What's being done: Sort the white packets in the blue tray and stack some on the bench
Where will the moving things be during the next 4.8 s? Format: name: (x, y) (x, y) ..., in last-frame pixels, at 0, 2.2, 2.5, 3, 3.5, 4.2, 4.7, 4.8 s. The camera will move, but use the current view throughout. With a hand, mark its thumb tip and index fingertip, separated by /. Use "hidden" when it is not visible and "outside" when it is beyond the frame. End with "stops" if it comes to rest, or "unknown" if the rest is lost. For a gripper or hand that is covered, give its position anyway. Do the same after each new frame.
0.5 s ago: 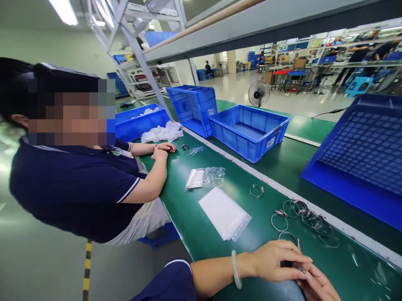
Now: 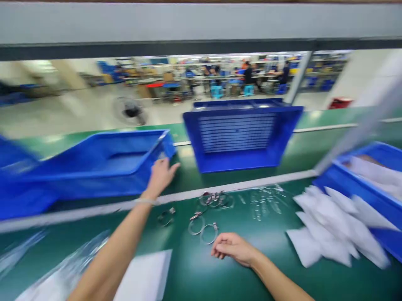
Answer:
white packet: hidden hidden hidden hidden (376, 176) (376, 176) outside outside
right hand: (217, 249)/(215, 254) outside outside outside outside outside outside/(399, 203) outside/(393, 208)

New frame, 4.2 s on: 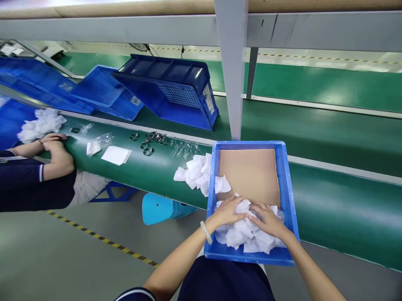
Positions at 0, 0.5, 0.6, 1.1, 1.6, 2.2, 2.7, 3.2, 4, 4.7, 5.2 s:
white packet: hidden (222, 211) (213, 207) (226, 151) (226, 151) (226, 151) (226, 151) (226, 151) hidden hidden hidden
white packet: (222, 184) (222, 185) (219, 187) (265, 151) (265, 151) (265, 151) (265, 151) (265, 151) hidden hidden hidden
white packet: hidden hidden hidden hidden (230, 179) (247, 155) (247, 155) (247, 155) (247, 155) hidden hidden
white packet: hidden hidden hidden hidden (247, 178) (263, 167) (263, 167) (263, 167) (263, 167) hidden hidden
left hand: (248, 215)/(247, 198) (227, 210)/(228, 209) (215, 205)/(218, 205) (232, 198)/(231, 177) (226, 178)/(230, 172) (233, 206)/(237, 202) (227, 200)/(228, 201) (240, 185)/(236, 173) (234, 174)/(231, 166) (226, 195)/(229, 189) (225, 189)/(228, 189)
right hand: (250, 216)/(249, 209) (227, 194)/(224, 178) (222, 193)/(219, 179) (245, 185)/(248, 174) (246, 179)/(249, 169) (250, 219)/(248, 212) (262, 210)/(260, 209) (257, 196)/(257, 189) (259, 185)/(258, 181) (240, 205)/(243, 194) (243, 204)/(241, 205)

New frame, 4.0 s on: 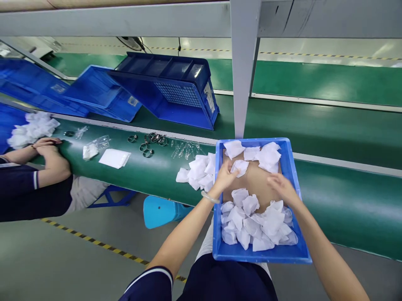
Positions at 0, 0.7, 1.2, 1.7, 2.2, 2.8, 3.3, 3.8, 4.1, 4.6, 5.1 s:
left hand: (239, 172)/(236, 164) (232, 194)/(235, 188) (231, 188)/(234, 187) (239, 198)/(234, 195) (229, 195)/(225, 200) (233, 215)/(235, 211) (233, 183)/(234, 180) (239, 225)/(244, 213) (245, 196)/(238, 180) (248, 195)/(251, 191) (258, 210)/(263, 209)
right hand: (266, 182)/(264, 178) (248, 203)/(249, 192) (251, 202)/(248, 203) (253, 195)/(253, 190) (254, 205)/(255, 209) (242, 204)/(245, 197) (261, 183)/(257, 180) (257, 216)/(253, 212) (268, 196)/(263, 186) (283, 193)/(278, 191) (282, 218)/(279, 214)

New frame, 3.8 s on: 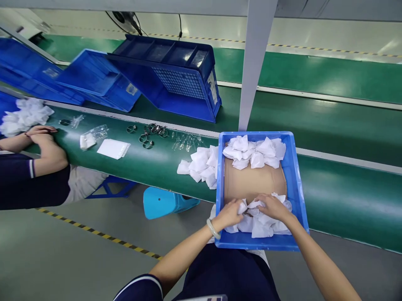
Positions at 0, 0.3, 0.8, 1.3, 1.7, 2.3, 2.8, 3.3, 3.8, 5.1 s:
left hand: (242, 216)/(246, 205) (248, 188)/(242, 172) (251, 188)/(253, 184) (260, 202)/(264, 201) (262, 202)/(252, 184) (258, 189)/(255, 182) (281, 234)/(278, 217) (291, 228)/(294, 225) (255, 197)/(249, 187) (206, 173)/(205, 175)
right hand: (259, 208)/(255, 204) (271, 188)/(266, 180) (286, 186)/(281, 185) (282, 211)/(280, 206) (278, 203)/(278, 192) (285, 199)/(282, 190) (288, 229)/(283, 215) (303, 231)/(303, 226) (277, 204)/(277, 197) (230, 217)/(230, 216)

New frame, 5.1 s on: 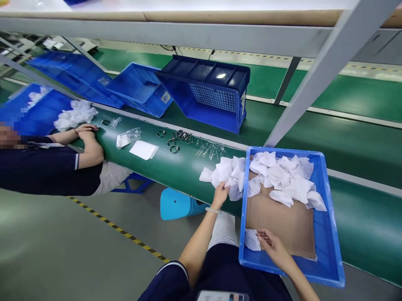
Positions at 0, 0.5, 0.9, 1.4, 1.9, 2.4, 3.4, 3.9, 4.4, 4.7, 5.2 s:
white packet: hidden hidden hidden (237, 203) (258, 218) (258, 218) hidden hidden hidden hidden hidden
white packet: hidden hidden hidden (274, 205) (298, 216) stops
left hand: (231, 185)/(229, 187) (223, 179)/(219, 170) (216, 169)/(216, 170) (219, 189)/(225, 188) (221, 166)/(220, 164) (204, 161)/(204, 166) (213, 179)/(215, 176) (203, 167)/(207, 167) (233, 207)/(232, 202) (236, 200)/(234, 201) (226, 214)/(235, 201)
right hand: (258, 236)/(255, 233) (255, 199)/(257, 194) (236, 178)/(238, 170) (264, 197)/(267, 189) (234, 174)/(238, 165) (234, 176)/(235, 173) (229, 172)/(230, 173) (228, 166)/(234, 178) (235, 180)/(240, 178) (227, 186)/(234, 178) (252, 188)/(265, 182)

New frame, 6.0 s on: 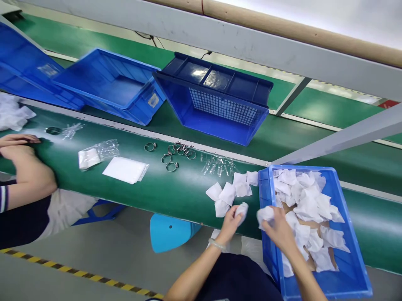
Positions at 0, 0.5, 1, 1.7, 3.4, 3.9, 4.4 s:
metal hose clamp: (172, 166) (172, 166) (172, 166) (172, 166) (172, 166) (171, 174) (175, 188)
metal hose clamp: (167, 159) (167, 159) (167, 159) (167, 159) (167, 159) (163, 162) (165, 175)
left hand: (246, 215)/(247, 211) (236, 205)/(237, 202) (218, 210)/(219, 207) (223, 213)/(223, 192) (181, 188)/(174, 177) (169, 180)/(170, 170) (169, 152)/(176, 146)
right hand: (268, 219)/(269, 208) (239, 188)/(246, 172) (248, 198)/(245, 190) (228, 200)/(227, 187) (240, 205)/(241, 196) unknown

